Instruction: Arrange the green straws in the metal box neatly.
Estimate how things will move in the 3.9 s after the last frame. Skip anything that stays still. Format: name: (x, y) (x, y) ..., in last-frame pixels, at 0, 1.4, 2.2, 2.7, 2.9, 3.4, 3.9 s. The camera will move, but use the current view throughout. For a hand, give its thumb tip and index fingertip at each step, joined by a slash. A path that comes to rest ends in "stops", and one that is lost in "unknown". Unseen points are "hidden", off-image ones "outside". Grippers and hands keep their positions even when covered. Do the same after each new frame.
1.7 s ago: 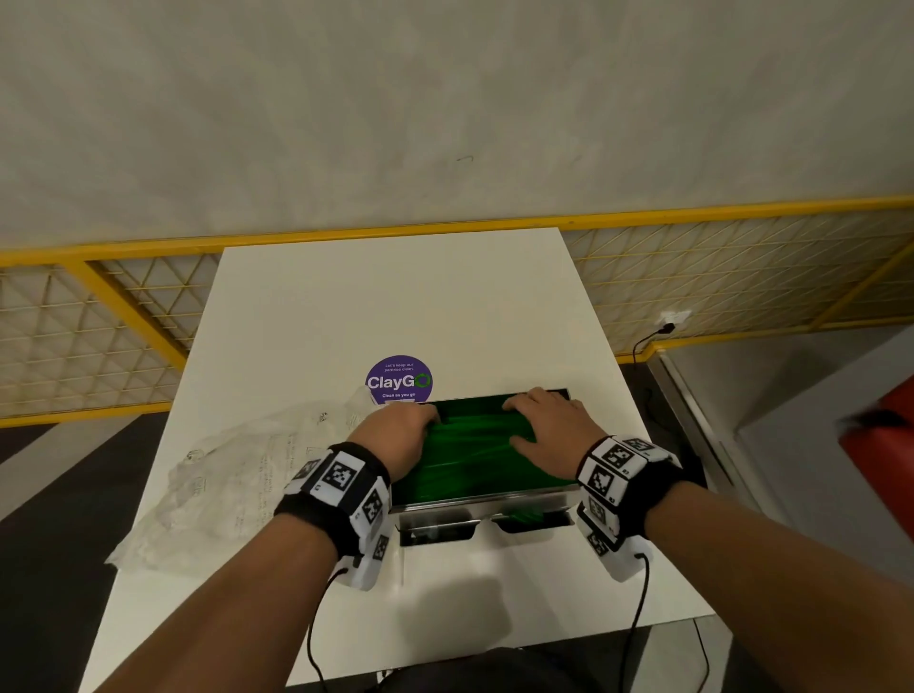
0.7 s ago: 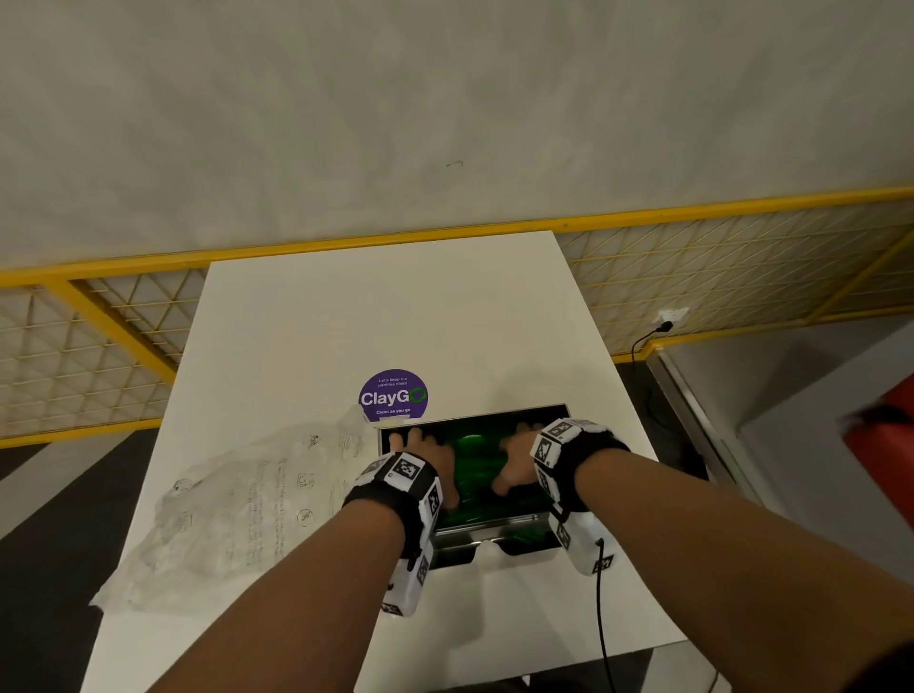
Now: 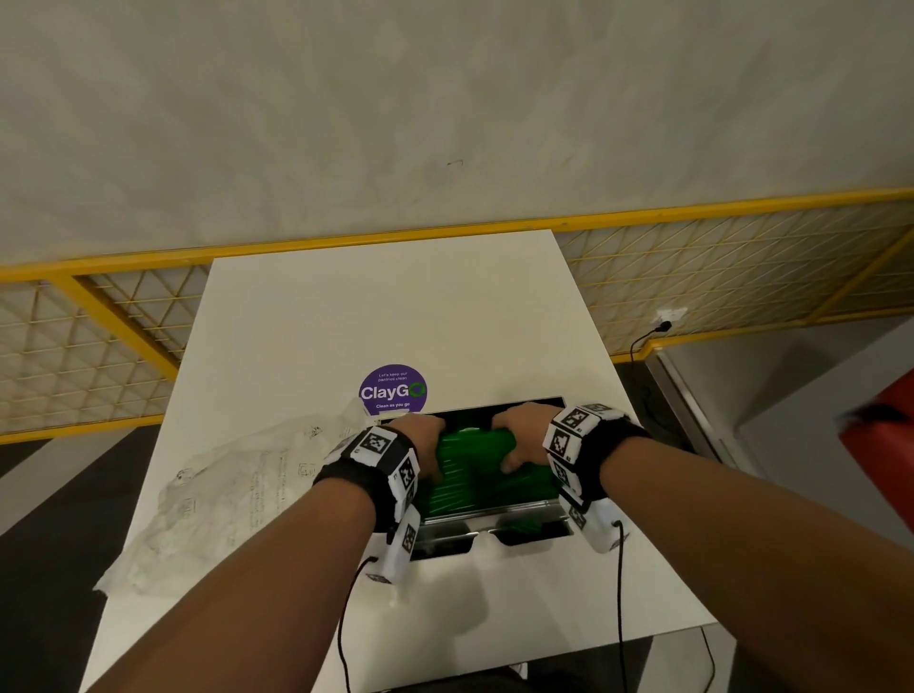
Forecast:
bunch of green straws: (474, 464) (473, 462) (475, 462) (455, 468) (454, 471) (459, 469) (459, 465)
left hand: (436, 475)/(441, 435) (439, 479)/(441, 431) (428, 482)/(434, 432) (433, 500)/(438, 446) (422, 503)/(432, 447) (412, 490)/(427, 437) (415, 460)/(422, 421)
right hand: (502, 470)/(492, 423) (500, 472)/(488, 431) (528, 470)/(501, 436) (469, 497)/(476, 454) (472, 498)/(480, 458) (477, 492)/(482, 451) (485, 474)/(477, 422)

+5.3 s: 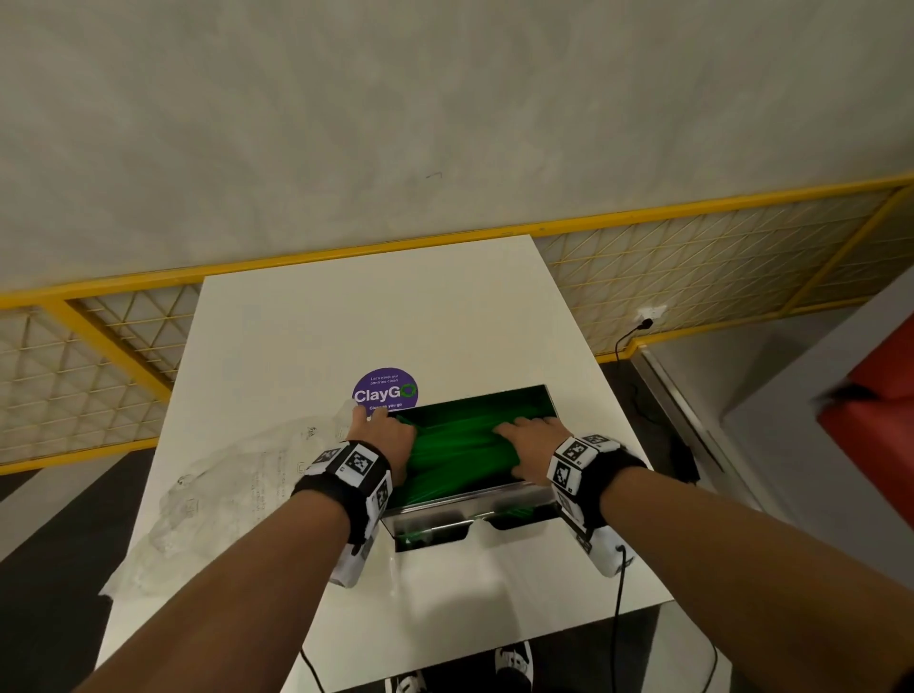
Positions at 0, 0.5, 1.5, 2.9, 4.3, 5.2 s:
bunch of green straws: (457, 449) (450, 451) (443, 446) (443, 441) (460, 447) (429, 451)
single green straw: hidden hidden (437, 399) (331, 330) hidden hidden
left hand: (393, 461)/(399, 442) (399, 464)/(416, 423) (364, 437)/(380, 415) (319, 376)/(323, 375) (404, 442)/(422, 430) (332, 398)/(334, 412)
right hand: (513, 470)/(494, 426) (514, 467)/(499, 424) (516, 469)/(500, 425) (455, 447)/(462, 418) (500, 451)/(486, 416) (478, 467)/(481, 428)

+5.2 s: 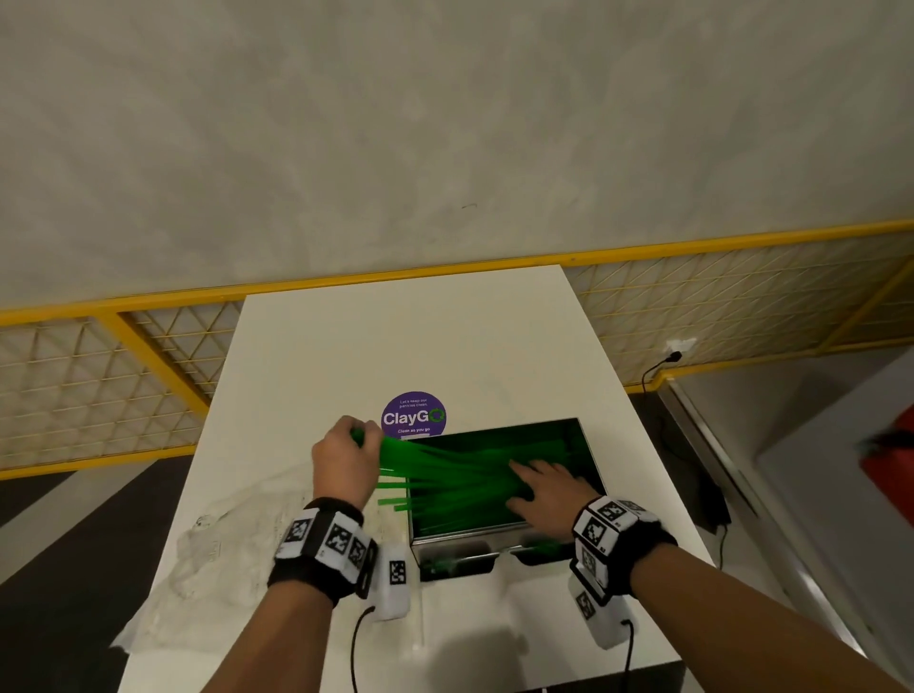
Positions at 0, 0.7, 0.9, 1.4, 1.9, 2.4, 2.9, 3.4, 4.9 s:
bunch of green straws: (460, 480) (483, 482) (483, 481) (480, 481) (493, 483) (501, 485) (498, 481) (495, 482) (512, 469)
left hand: (368, 421)/(369, 436) (422, 444)/(422, 453) (439, 451)/(422, 426) (451, 496)/(456, 469) (439, 529)/(464, 460) (464, 526)/(478, 440) (461, 495)/(467, 436) (437, 497)/(458, 442) (476, 519)/(488, 462)
right hand: (509, 499)/(511, 458) (516, 482)/(518, 442) (515, 487)/(510, 436) (504, 497)/(496, 446) (525, 506)/(505, 452) (539, 512)/(508, 439) (536, 497)/(515, 432) (543, 506)/(512, 433) (510, 512)/(532, 529)

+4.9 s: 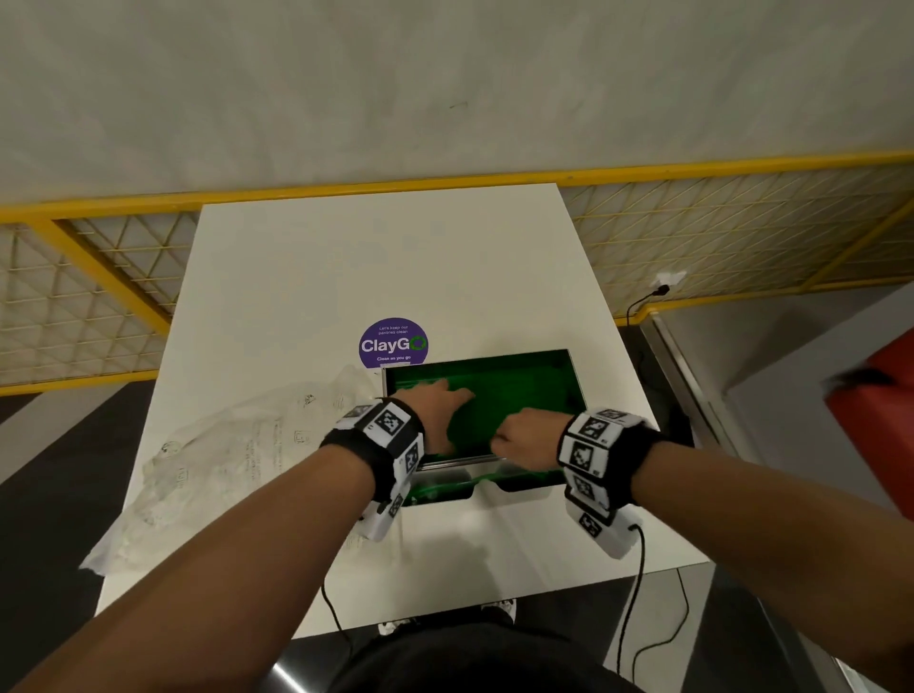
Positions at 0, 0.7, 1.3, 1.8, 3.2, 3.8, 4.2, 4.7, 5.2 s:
bunch of green straws: (497, 400) (485, 385) (494, 389) (497, 387) (517, 416) (504, 422) (482, 425) stops
left hand: (458, 449)/(472, 392) (437, 424)/(471, 376) (435, 419)/(475, 375) (439, 421)/(478, 377) (465, 419)/(459, 395) (463, 420)/(454, 402) stops
right hand: (493, 443)/(515, 459) (476, 437)/(489, 447) (488, 448)/(490, 442) (455, 437)/(446, 430) (535, 517)/(530, 458) (490, 527)/(475, 480) (490, 527)/(475, 460) (450, 536)/(434, 485) (479, 511)/(473, 478)

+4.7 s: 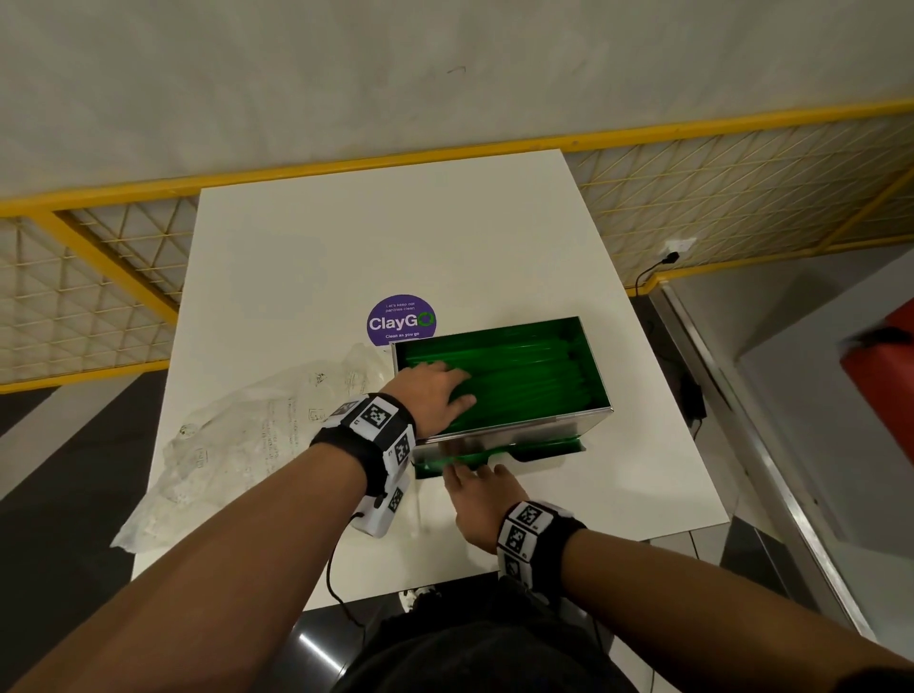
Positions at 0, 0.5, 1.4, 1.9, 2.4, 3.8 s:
single green straw: hidden (500, 455) (517, 367) hidden hidden hidden
left hand: (472, 395)/(467, 370) (473, 396)/(469, 371) (416, 314)/(428, 313) (451, 427)/(469, 356) (436, 382)/(445, 348) (446, 360)/(436, 362)
right hand: (467, 506)/(449, 457) (494, 481)/(487, 450) (550, 398)/(540, 373) (521, 417)/(507, 351) (522, 395)/(513, 336) (518, 399)/(503, 361)

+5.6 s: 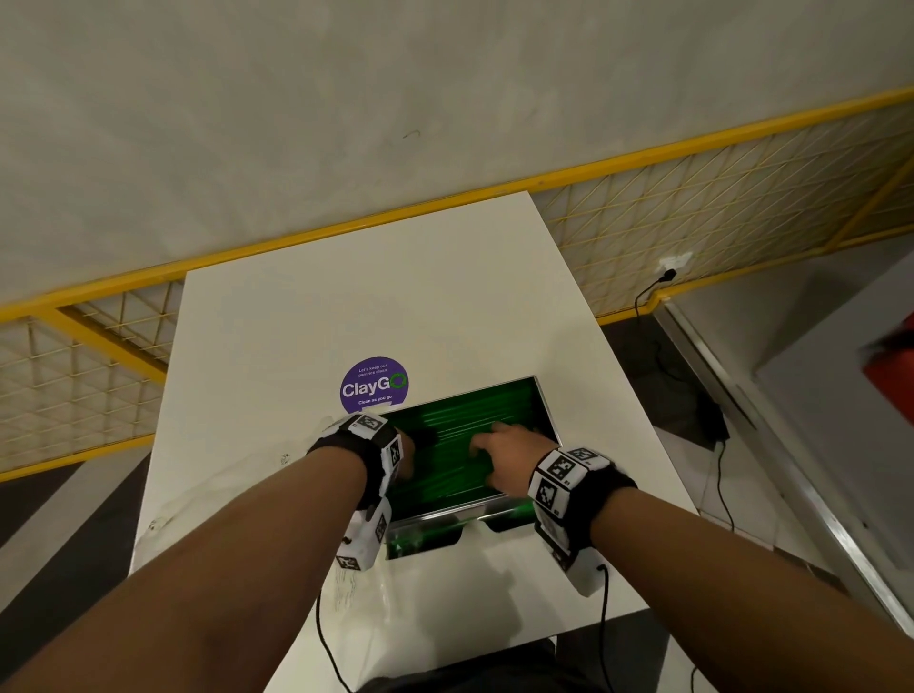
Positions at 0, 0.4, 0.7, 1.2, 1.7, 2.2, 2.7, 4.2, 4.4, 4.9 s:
bunch of green straws: (450, 451) (449, 452) (450, 451) (447, 450) (431, 422) (410, 432) (410, 410) (454, 453) stops
right hand: (496, 477)/(471, 456) (495, 476)/(479, 440) (492, 476)/(484, 448) (487, 472)/(481, 427) (486, 467)/(495, 435) (500, 389)/(486, 362) (557, 326)/(541, 306) (496, 467)/(484, 428) (486, 477)/(469, 424) (476, 468)/(477, 454)

